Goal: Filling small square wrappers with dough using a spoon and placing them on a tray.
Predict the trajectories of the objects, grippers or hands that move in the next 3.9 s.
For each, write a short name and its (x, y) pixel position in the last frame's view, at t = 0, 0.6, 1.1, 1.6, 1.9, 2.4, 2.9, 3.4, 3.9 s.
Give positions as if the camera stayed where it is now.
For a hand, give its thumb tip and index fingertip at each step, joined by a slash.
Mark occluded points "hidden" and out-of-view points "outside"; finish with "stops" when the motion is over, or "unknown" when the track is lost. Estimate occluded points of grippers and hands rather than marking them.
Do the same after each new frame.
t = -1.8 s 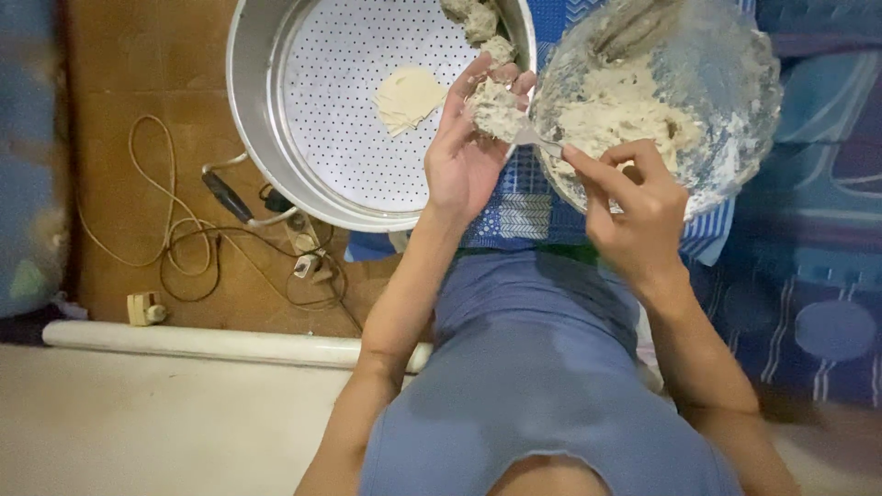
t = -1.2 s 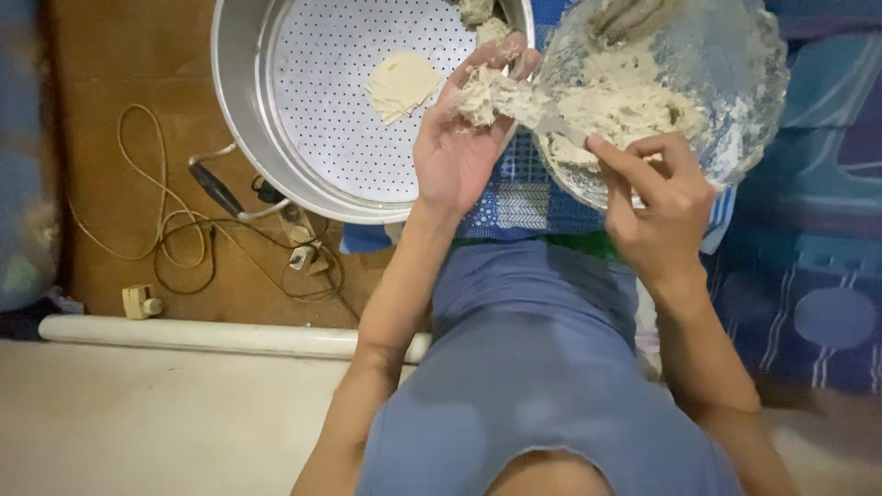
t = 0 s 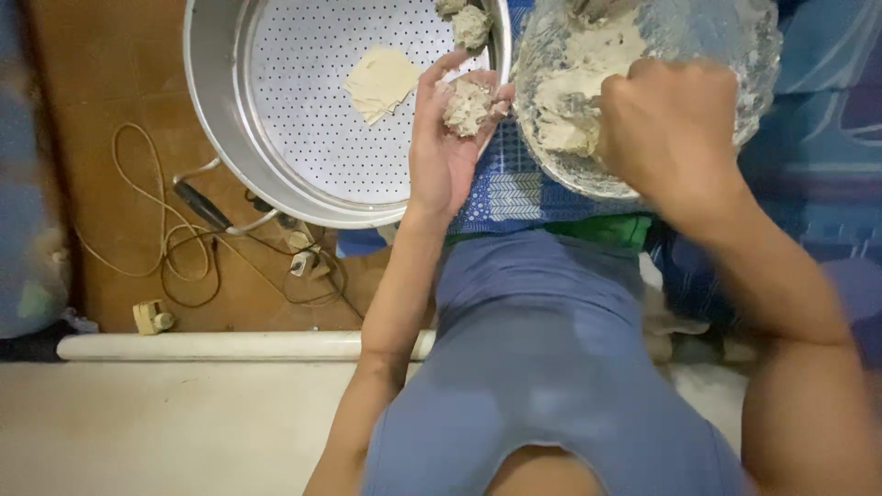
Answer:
metal fork: (595, 105) (646, 74) (546, 98) (533, 112) (551, 109) (532, 110) (532, 110) (513, 114) (524, 111)
left hand: (452, 89)/(463, 58) (449, 91)/(466, 64) (444, 87)/(474, 66) (476, 100)/(479, 69) (468, 94)/(472, 69) (460, 95)/(467, 55) (443, 93)/(462, 65) (450, 94)/(470, 68) (421, 79)/(466, 72)
right hand: (646, 121)/(644, 138) (663, 67)/(665, 66) (601, 115)/(583, 102) (592, 124)/(572, 109) (616, 113)/(604, 102) (591, 131)/(568, 116) (605, 127)/(573, 112) (576, 132)/(546, 117) (592, 130)/(561, 120)

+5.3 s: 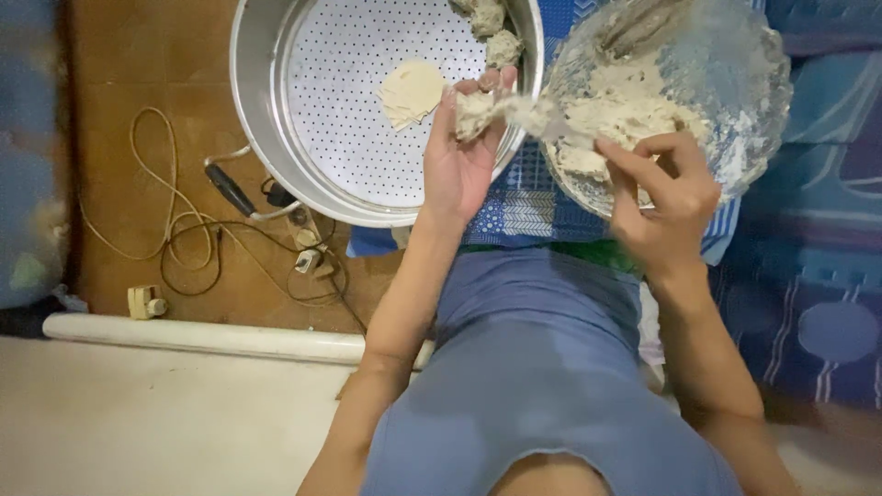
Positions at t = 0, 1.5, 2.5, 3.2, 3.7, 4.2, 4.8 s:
metal fork: (562, 130) (551, 126) (555, 127) (558, 124) (551, 132) (578, 116) (554, 132)
left hand: (451, 93)/(477, 84) (452, 104)/(487, 83) (495, 104)/(498, 85) (495, 107)/(496, 86) (489, 107)/(498, 88) (457, 94)/(495, 87) (460, 94)/(484, 83)
right hand: (615, 151)/(601, 142) (602, 156)/(584, 139) (606, 157)/(590, 143) (609, 151)/(592, 137) (612, 155)/(590, 143) (631, 137)/(620, 128) (606, 155)/(591, 141)

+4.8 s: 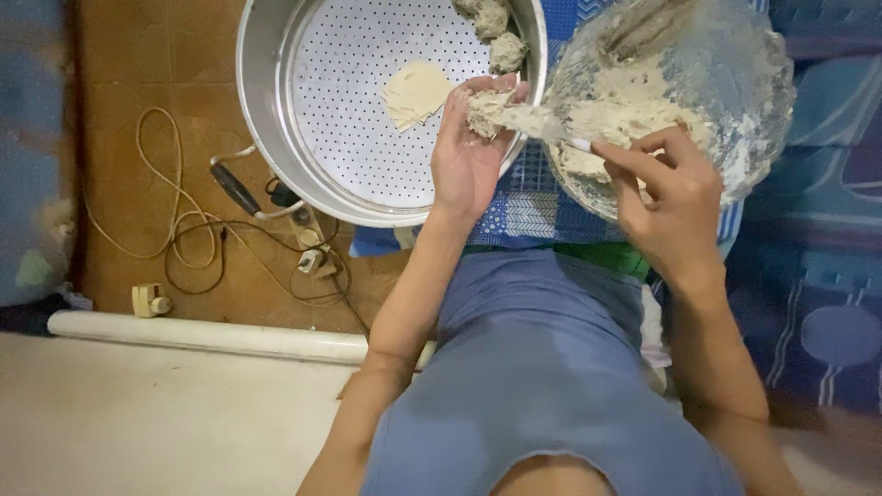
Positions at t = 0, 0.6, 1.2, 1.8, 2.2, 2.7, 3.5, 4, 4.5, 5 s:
metal fork: (558, 134) (558, 138) (567, 137) (535, 134) (551, 129) (547, 145) (569, 125) (544, 139) (538, 150) (575, 128)
dough-filled dumpling: (487, 113) (481, 102) (485, 116) (479, 118) (480, 118) (477, 109) (486, 113) (472, 119) (469, 117) (493, 116)
left hand: (465, 95)/(489, 85) (451, 103)/(475, 69) (459, 101)/(494, 85) (452, 100)/(489, 85) (448, 104)/(489, 80) (447, 108)/(479, 73) (454, 103)/(482, 86) (440, 97)/(475, 89) (435, 94)/(472, 89) (467, 115)/(507, 77)
right hand: (610, 158)/(596, 143) (606, 164)/(596, 152) (625, 156)/(609, 148) (596, 163)/(569, 148) (604, 156)/(587, 144) (604, 167)/(579, 155) (642, 149)/(609, 136) (600, 167)/(583, 152) (593, 176)/(572, 163) (637, 154)/(609, 143)

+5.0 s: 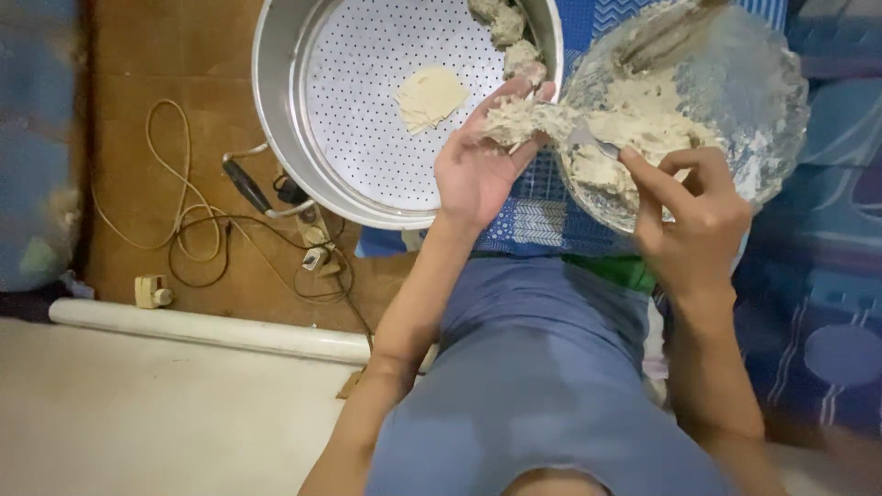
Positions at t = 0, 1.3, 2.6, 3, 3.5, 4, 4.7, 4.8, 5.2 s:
metal fork: (590, 138) (575, 140) (564, 134) (593, 115) (564, 160) (585, 137) (559, 154) (561, 155) (554, 159)
dough-filled dumpling: (509, 123) (498, 133) (500, 131) (494, 127) (502, 117) (491, 118) stops
left hand: (482, 121)/(523, 84) (462, 106)/(521, 93) (437, 116)/(497, 65) (436, 113)/(448, 59) (438, 117)/(501, 72) (449, 113)/(464, 65) (448, 106)/(489, 90) stops
right hand: (651, 167)/(624, 154) (629, 165)/(609, 153) (628, 165)/(597, 151) (647, 156)/(631, 134) (627, 197)/(595, 175) (642, 169)/(622, 154) (613, 181)/(592, 171) (613, 180)/(598, 170) (618, 182)/(586, 172)

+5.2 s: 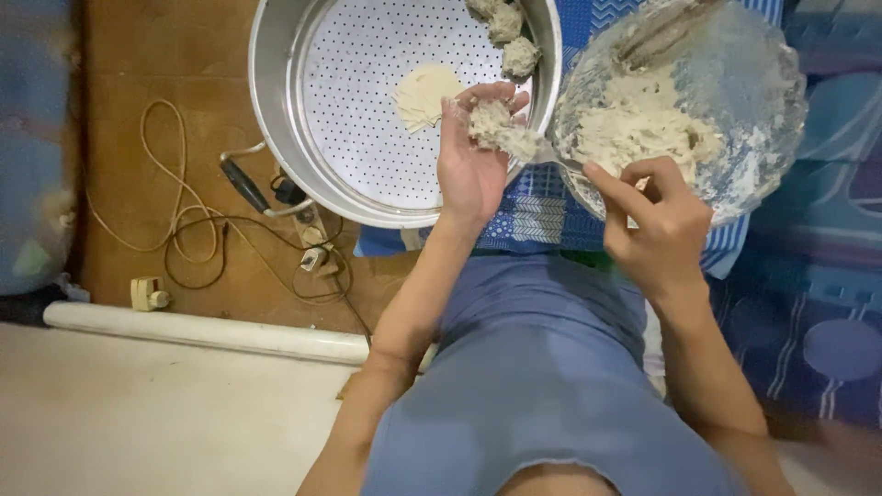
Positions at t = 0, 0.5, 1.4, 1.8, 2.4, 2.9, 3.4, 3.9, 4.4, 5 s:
metal fork: (554, 157) (544, 135) (570, 129) (554, 146) (573, 123) (552, 156) (595, 119) (543, 150) (551, 143) (553, 153)
left hand: (446, 101)/(494, 91) (452, 104)/(492, 74) (444, 107)/(494, 94) (446, 107)/(495, 92) (449, 106)/(490, 88) (438, 109)/(480, 71) (450, 110)/(480, 75) (433, 111)/(474, 79) (435, 117)/(471, 77) (450, 112)/(471, 87)
right hand: (618, 180)/(586, 170) (601, 163)/(575, 150) (621, 164)/(605, 143) (609, 175)/(591, 159) (621, 161)/(608, 142) (611, 183)/(584, 171) (643, 157)/(634, 140) (592, 182)/(572, 167) (596, 175)/(581, 157) (608, 178)/(589, 165)

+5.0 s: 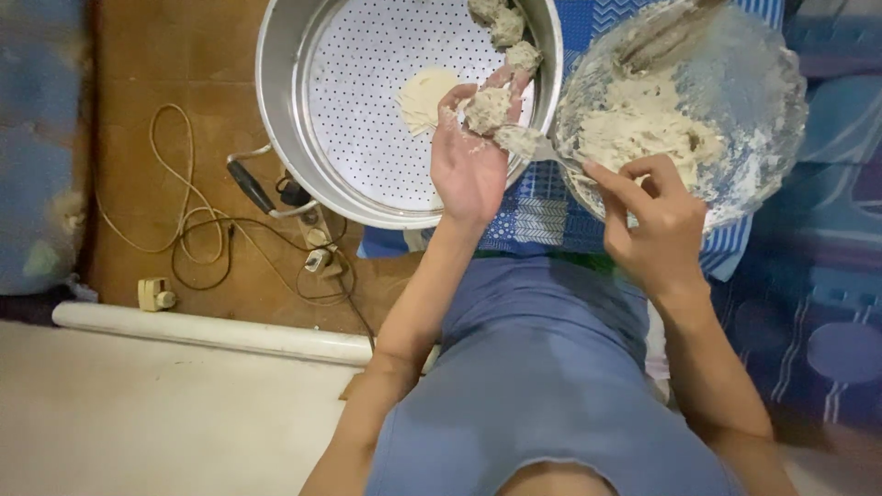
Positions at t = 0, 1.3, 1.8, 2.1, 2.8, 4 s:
metal fork: (554, 154) (544, 160) (548, 139) (536, 144) (643, 119) (645, 117)
dough-filled dumpling: (487, 110) (485, 120) (491, 121) (490, 121) (477, 125) (509, 102)
left hand: (452, 114)/(473, 90) (442, 116)/(484, 88) (448, 119)/(492, 87) (440, 118)/(493, 80) (485, 121)/(494, 105) (529, 91)/(503, 81)
right hand: (608, 180)/(590, 167) (609, 189)/(576, 171) (598, 172)/(578, 155) (586, 180)/(562, 158) (680, 158)/(671, 142) (673, 154)/(669, 137)

